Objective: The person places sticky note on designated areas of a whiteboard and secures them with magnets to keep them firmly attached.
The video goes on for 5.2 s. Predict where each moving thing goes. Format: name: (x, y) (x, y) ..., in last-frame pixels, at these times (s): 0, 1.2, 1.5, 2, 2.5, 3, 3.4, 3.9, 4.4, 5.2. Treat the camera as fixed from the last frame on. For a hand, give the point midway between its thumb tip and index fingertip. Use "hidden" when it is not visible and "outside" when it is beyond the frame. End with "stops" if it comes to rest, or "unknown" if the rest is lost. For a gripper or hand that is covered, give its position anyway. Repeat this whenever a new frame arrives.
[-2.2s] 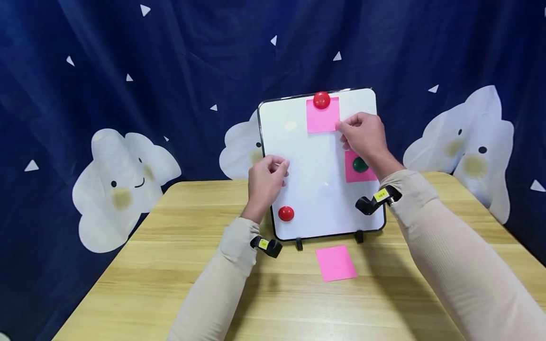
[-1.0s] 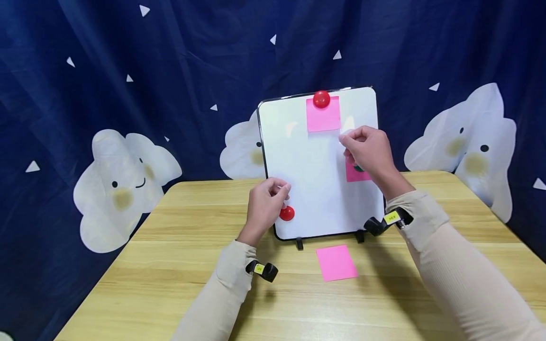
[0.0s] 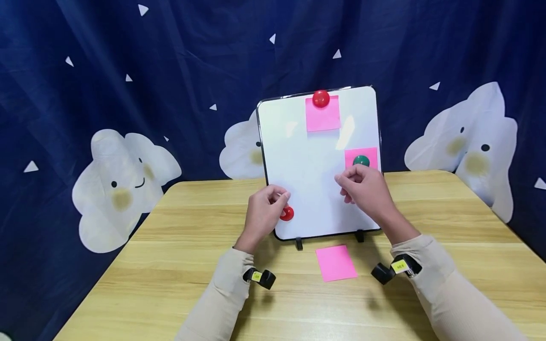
pink sticky note: (336, 263) (336, 263) (336, 263) (336, 263) (336, 263) (336, 263) (339, 265) (336, 268) (326, 258) (329, 256)
left hand: (288, 196) (286, 202) (283, 202) (282, 203) (281, 204) (288, 207) (302, 218) (306, 224) (309, 233) (309, 234)
right hand: (337, 180) (333, 210) (328, 226) (335, 246) (337, 251) (340, 257) (341, 256) (341, 257) (336, 251) (335, 243)

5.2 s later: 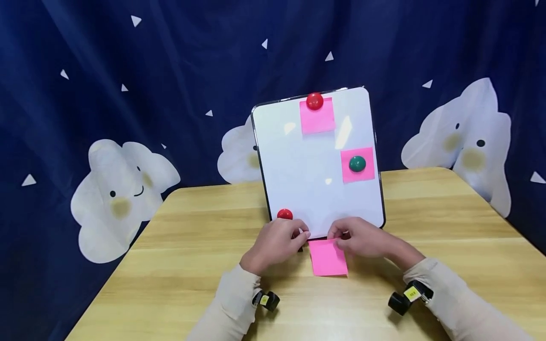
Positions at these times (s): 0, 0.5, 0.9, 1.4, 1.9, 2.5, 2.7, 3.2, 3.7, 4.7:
pink sticky note: (328, 258) (326, 259) (324, 257) (325, 250) (321, 242) (317, 232) (315, 228) (310, 215) (307, 202) (294, 183)
left hand: (307, 236) (309, 238) (303, 236) (296, 235) (284, 227) (280, 222) (279, 221) (279, 221) (284, 221) (281, 218)
right hand: (333, 245) (330, 246) (329, 244) (330, 238) (327, 230) (323, 220) (320, 216) (316, 203) (314, 190) (301, 170)

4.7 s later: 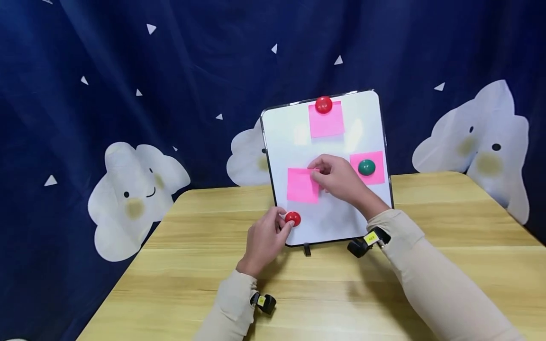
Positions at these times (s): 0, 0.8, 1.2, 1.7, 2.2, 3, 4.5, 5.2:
pink sticky note: (303, 186) (298, 176) (298, 172) (296, 171) (295, 171) stops
round red magnet: (293, 219) (293, 219) (293, 219) (293, 219) (292, 218) (291, 220) (285, 203) (283, 184)
left hand: (289, 220) (289, 219) (290, 220) (290, 221) (290, 221) (289, 224) (282, 204) (278, 185)
right hand: (310, 172) (303, 164) (303, 160) (301, 157) (299, 157) stops

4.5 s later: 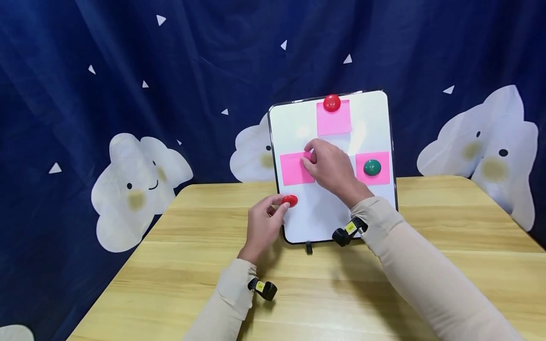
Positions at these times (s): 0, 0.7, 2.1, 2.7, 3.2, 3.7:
round red magnet: (290, 201) (288, 181) (292, 149) (294, 148) (294, 149) hidden
left hand: (287, 201) (283, 182) (287, 146) stops

